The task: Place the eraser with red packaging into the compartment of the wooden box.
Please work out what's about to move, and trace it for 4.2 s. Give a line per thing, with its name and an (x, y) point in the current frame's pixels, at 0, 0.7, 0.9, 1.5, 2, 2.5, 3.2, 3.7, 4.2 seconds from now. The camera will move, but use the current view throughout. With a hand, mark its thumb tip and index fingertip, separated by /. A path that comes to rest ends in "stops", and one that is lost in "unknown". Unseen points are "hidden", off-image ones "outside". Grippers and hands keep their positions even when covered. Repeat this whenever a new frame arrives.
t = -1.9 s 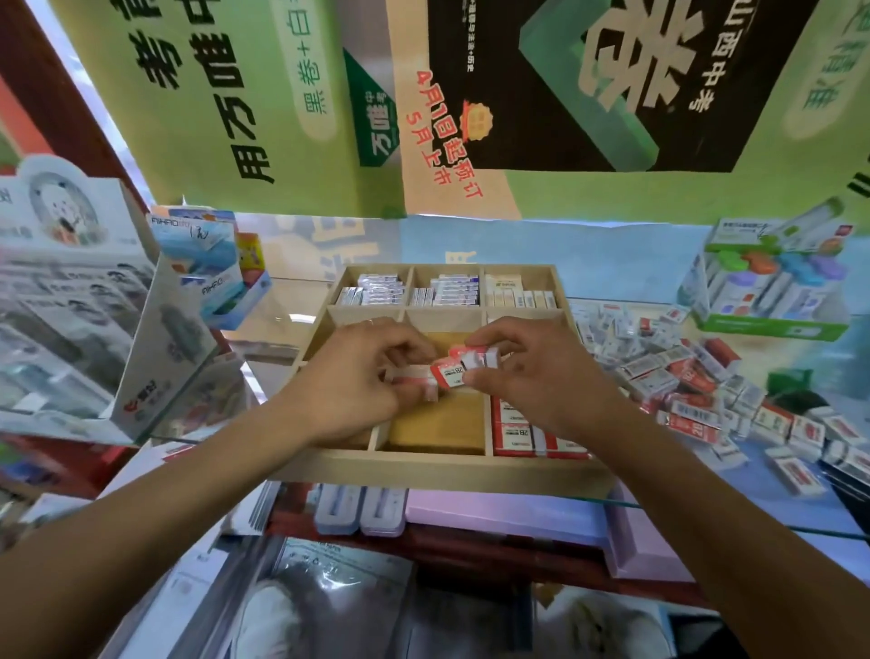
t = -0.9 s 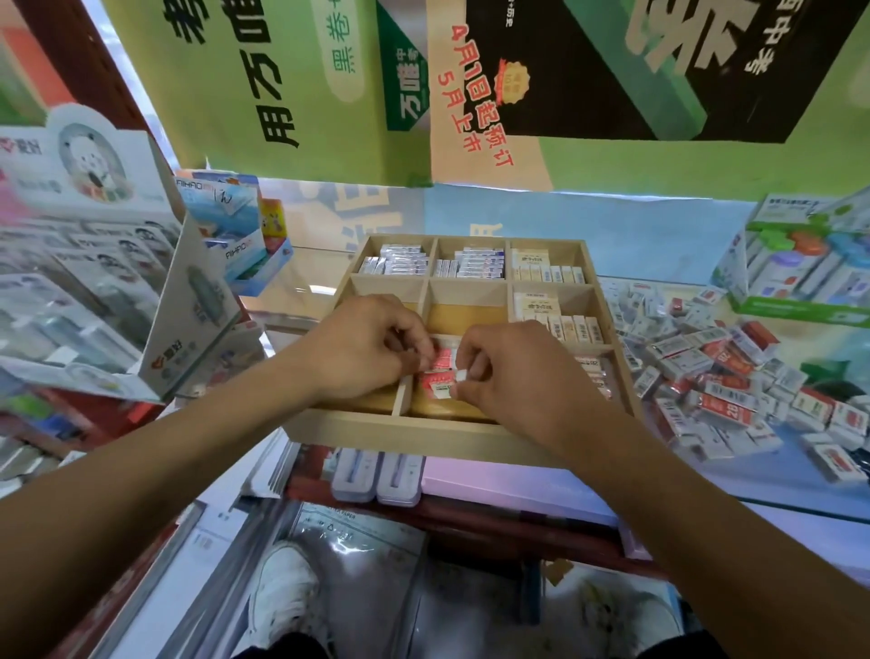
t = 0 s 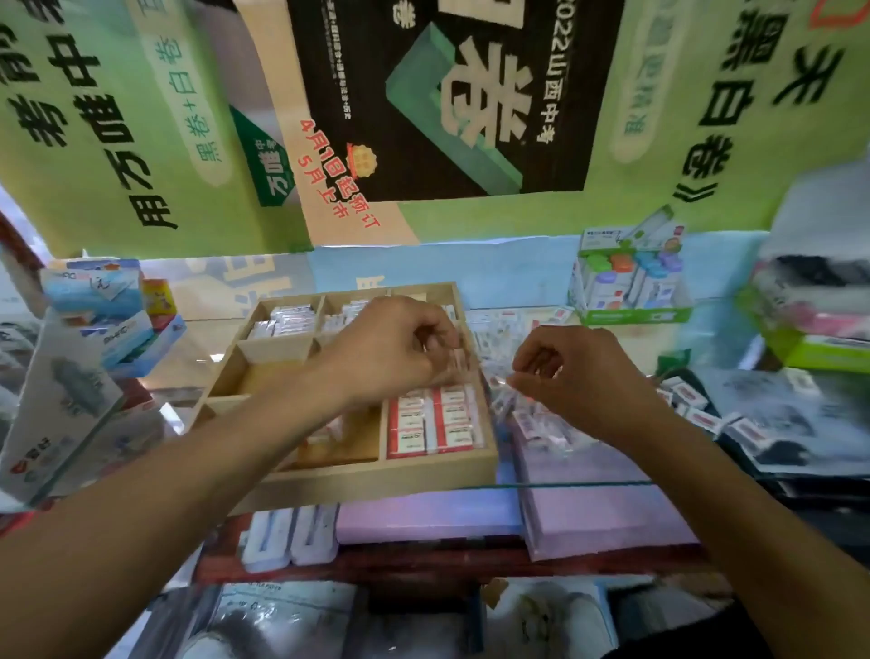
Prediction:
small red-sleeved eraser: hidden (609, 339) (610, 343) (621, 319) (525, 344) (328, 396) (322, 432) (320, 440) (324, 415)
small red-sleeved eraser: hidden (646, 389) (653, 386) (661, 356) (570, 372) (420, 396) (386, 404) (391, 404) (397, 397)
left hand: (436, 349)/(457, 351) (585, 339)/(612, 340) (598, 336)/(612, 338) (604, 318)/(612, 312) (504, 363)/(522, 337) (331, 408)/(339, 386) (336, 448)/(336, 422) (342, 455)/(355, 436) (333, 428)/(331, 411)
right hand: (510, 380)/(516, 376) (638, 398)/(637, 370) (644, 392)/(650, 376) (647, 382)/(658, 336) (558, 381)/(578, 354) (409, 407)/(414, 376) (374, 407)/(375, 378) (381, 404)/(383, 376) (389, 395)/(392, 370)

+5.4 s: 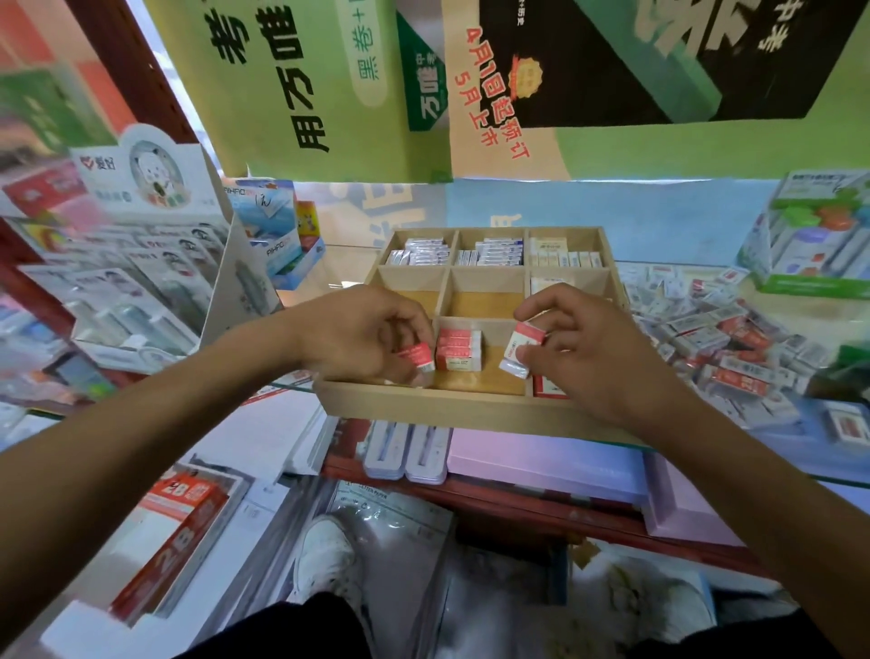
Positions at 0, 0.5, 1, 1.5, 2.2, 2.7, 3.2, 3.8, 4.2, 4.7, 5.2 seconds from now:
small red-sleeved eraser: (417, 356) (439, 327) (470, 350) (464, 362) stops
small red-sleeved eraser: (522, 349) (527, 347) (537, 346) (531, 345) (508, 338) (477, 310) (485, 339) (489, 357) (490, 360) (471, 368) (462, 375)
left hand: (425, 379)/(439, 350) (471, 343)/(458, 316) (466, 360)/(488, 343) (448, 370)/(455, 362) (512, 364)/(508, 325) (483, 320)/(485, 311) (484, 332)/(496, 318) (486, 356)/(498, 336) (484, 351)/(513, 345) (468, 371)/(473, 359) (445, 380)/(448, 374)
right hand: (512, 351)/(514, 321) (520, 346)/(522, 317) (531, 347)/(530, 316) (527, 346)/(523, 310) (522, 325)/(526, 322) (532, 334)/(523, 336) (519, 341)/(492, 296) (529, 339)/(514, 334) (521, 352)/(499, 335) (517, 349)/(510, 335) (532, 362)/(519, 348)

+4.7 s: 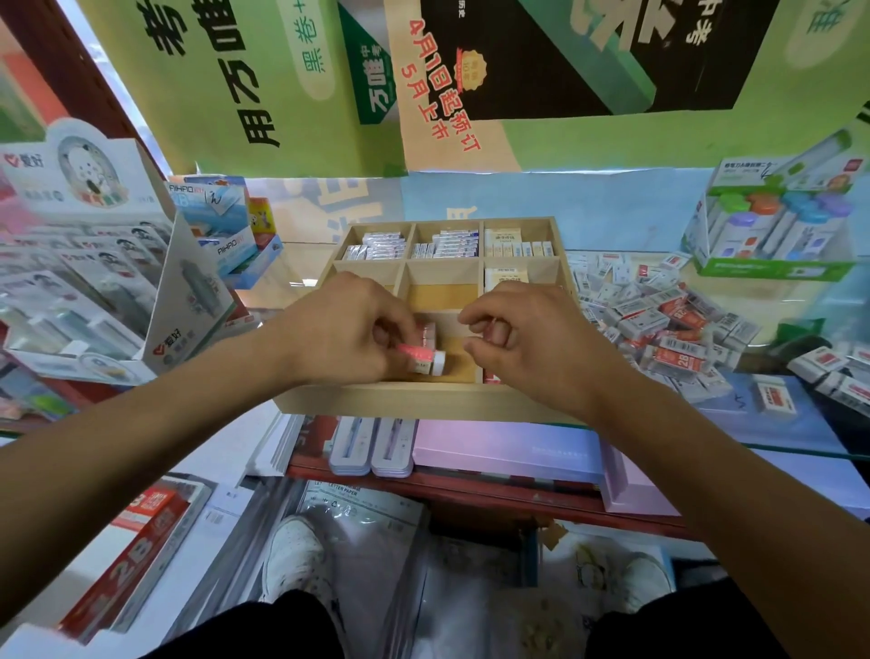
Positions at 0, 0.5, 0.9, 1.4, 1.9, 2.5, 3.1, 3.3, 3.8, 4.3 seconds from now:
white eraser with red label: (774, 395) (774, 395) (774, 395) (774, 395) outside outside stops
left hand: (418, 361)/(423, 349) (398, 372)/(401, 366) (512, 318)/(539, 320) (693, 315)/(705, 298) (669, 314)/(690, 304) (683, 303)/(729, 306) (710, 310)/(716, 292) (694, 307)/(710, 293) (654, 270)/(656, 270) (662, 287)/(668, 271)
right hand: (465, 338)/(458, 324) (481, 349)/(469, 336) (588, 336)/(574, 325) (781, 334)/(777, 310) (769, 347)/(754, 316) (798, 348)/(767, 323) (753, 354)/(738, 294) (751, 350)/(731, 320) (751, 329)/(755, 283) (780, 313)/(773, 290)

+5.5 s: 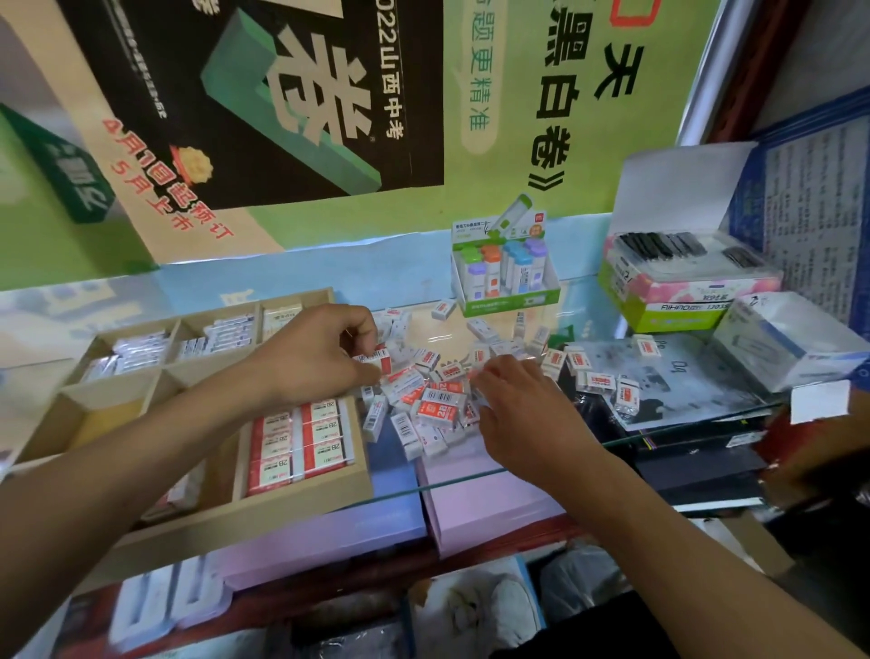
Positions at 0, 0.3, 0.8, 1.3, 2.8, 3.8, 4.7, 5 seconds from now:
small red-sleeved eraser: (374, 363) (367, 375) (396, 373) (378, 383) (107, 461) (142, 519) (128, 522) (128, 522)
small red-sleeved eraser: hidden hidden hidden (431, 394) (212, 444) (220, 456) (112, 494) (122, 501)
left hand: (378, 372)/(367, 356) (367, 390)/(359, 374) (396, 384)/(386, 369) (365, 402)/(373, 374) (121, 463)/(142, 445) (149, 517)/(157, 513) (128, 499)/(143, 477) (127, 505)/(148, 491)
right hand: (487, 404)/(473, 377) (433, 421)/(433, 378) (466, 415)/(480, 366) (435, 402)/(431, 377) (214, 411)/(194, 409) (226, 446)/(204, 423) (179, 478)/(171, 450) (199, 467)/(187, 460)

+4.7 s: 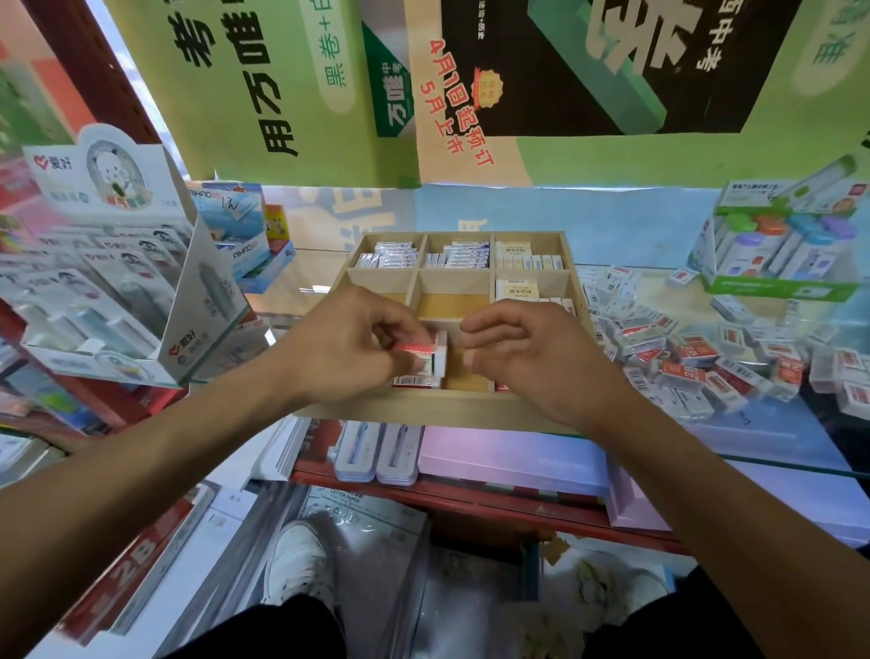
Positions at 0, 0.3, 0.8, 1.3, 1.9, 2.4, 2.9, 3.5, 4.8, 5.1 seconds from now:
small red-sleeved eraser: (416, 379) (416, 379) (413, 377) (420, 380) (418, 373) (447, 368) (423, 379) (424, 371) stops
small red-sleeved eraser: (415, 351) (414, 360) (401, 336) (402, 341) (401, 343) (395, 341) (399, 344) (406, 365) (425, 382) (424, 382)
left hand: (424, 359)/(437, 346) (416, 364)/(432, 359) (393, 339)/(396, 332) (393, 341)/(394, 334) (394, 343)/(393, 337) (390, 342)/(391, 335) (393, 345)/(392, 337) (407, 374)/(422, 357) (406, 371)/(425, 381) (415, 377)/(423, 375)
right hand: (463, 356)/(459, 331) (475, 353)/(465, 344) (423, 380)/(437, 379) (444, 380)/(431, 379) (447, 376)/(442, 367) (459, 337)/(443, 347) (433, 374)/(443, 381) (434, 365)/(449, 369) (451, 370)/(447, 380) (448, 372)/(440, 381)

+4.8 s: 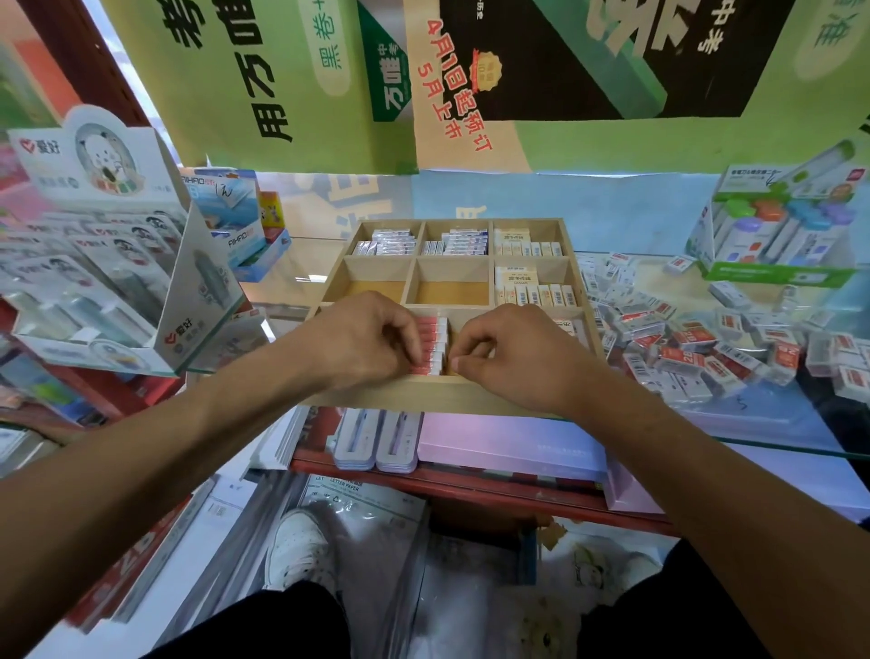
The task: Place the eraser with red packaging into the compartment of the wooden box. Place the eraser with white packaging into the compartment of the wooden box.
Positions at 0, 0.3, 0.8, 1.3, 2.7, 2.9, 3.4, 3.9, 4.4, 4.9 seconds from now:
left hand: (407, 358)/(426, 368) (415, 364)/(424, 362) (408, 359)/(433, 346) (398, 362)/(439, 342) (628, 339)/(621, 321) (650, 341)/(635, 305) (643, 351)/(656, 325) (623, 354)/(633, 342) (633, 360)/(610, 305) (627, 357)/(618, 317)
right hand: (452, 356)/(448, 366) (449, 359)/(441, 368) (482, 328)/(472, 335) (487, 344)/(474, 348) (705, 377)/(710, 335) (679, 403)/(684, 338) (731, 373)/(727, 327) (666, 401)/(665, 373) (699, 410)/(690, 380) (692, 390)/(678, 366)

